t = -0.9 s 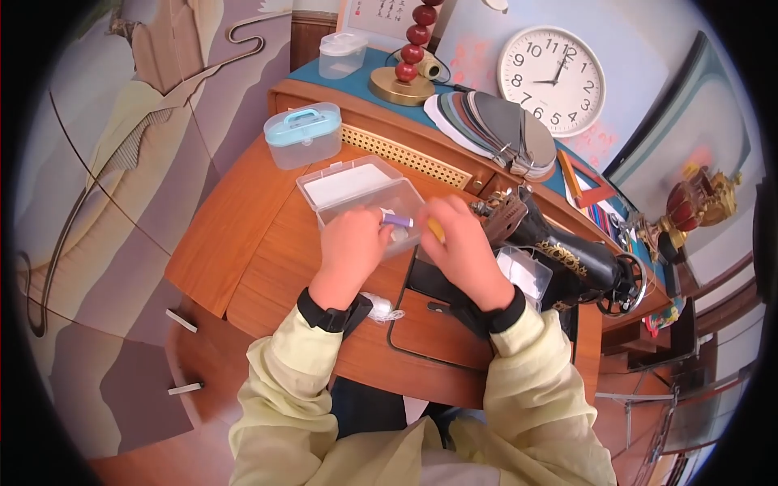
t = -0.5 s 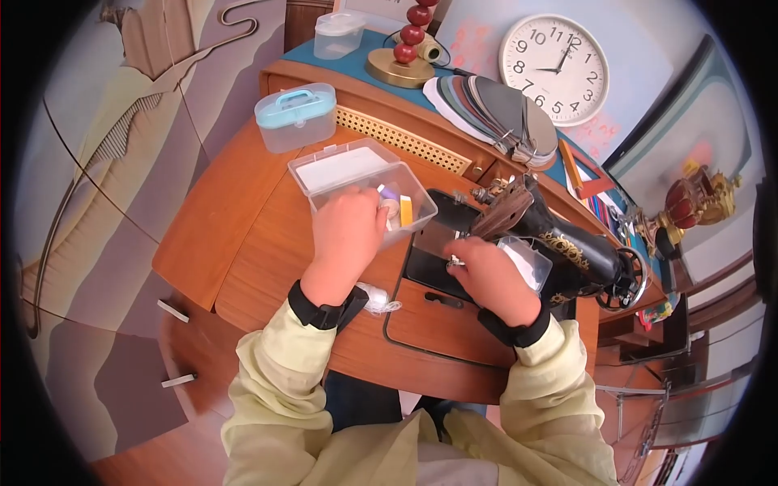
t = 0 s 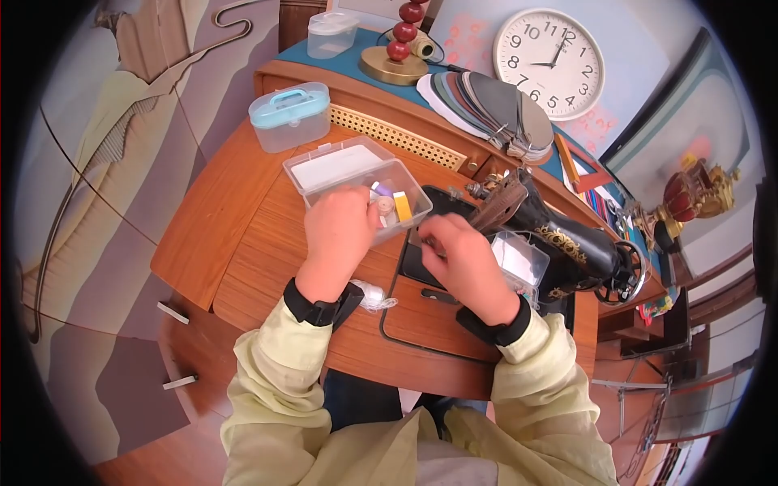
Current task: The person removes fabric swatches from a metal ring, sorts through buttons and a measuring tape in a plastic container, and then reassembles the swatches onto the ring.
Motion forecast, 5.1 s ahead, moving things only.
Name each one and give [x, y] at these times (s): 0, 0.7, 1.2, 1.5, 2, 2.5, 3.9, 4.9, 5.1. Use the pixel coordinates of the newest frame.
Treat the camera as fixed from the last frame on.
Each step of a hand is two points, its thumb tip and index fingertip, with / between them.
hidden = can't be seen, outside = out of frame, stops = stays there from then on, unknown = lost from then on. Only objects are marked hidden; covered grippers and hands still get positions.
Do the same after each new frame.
large clear plastic box with hinged lid: [357, 190] [357, 190] [368, 205] [378, 194] [377, 211] [389, 200] [368, 183] stops
small clear compartment box of buttons: [519, 265] [519, 265] [519, 265] [519, 265] [519, 265] [526, 285] [523, 315] [339, 250] [339, 250]
taupe fabric swatches on a metal ring: hidden hidden [472, 261] [472, 261] [472, 261] [472, 261] [472, 261] [472, 285] [491, 307]
white thread spool: [370, 294] [393, 248] [384, 193] [384, 193] hidden hidden hidden hidden hidden
pink thread spool: [421, 243] [373, 223] [373, 223] [373, 223] hidden hidden hidden hidden hidden
left hand: [373, 205]/[362, 207] [348, 181]/[340, 179] [322, 172]/[300, 152] [305, 159]/[287, 141] [340, 168]/[341, 160] [385, 223]/[387, 180] [489, 323]/[517, 283] [446, 311]/[451, 282] [508, 298]/[518, 257]
right hand: [428, 250]/[429, 238] [404, 265]/[405, 240] [394, 254]/[391, 234] [392, 257]/[390, 235] [473, 309]/[475, 286] [515, 289]/[539, 251] [520, 329]/[525, 299] [515, 250]/[511, 251] [535, 269]/[526, 274]

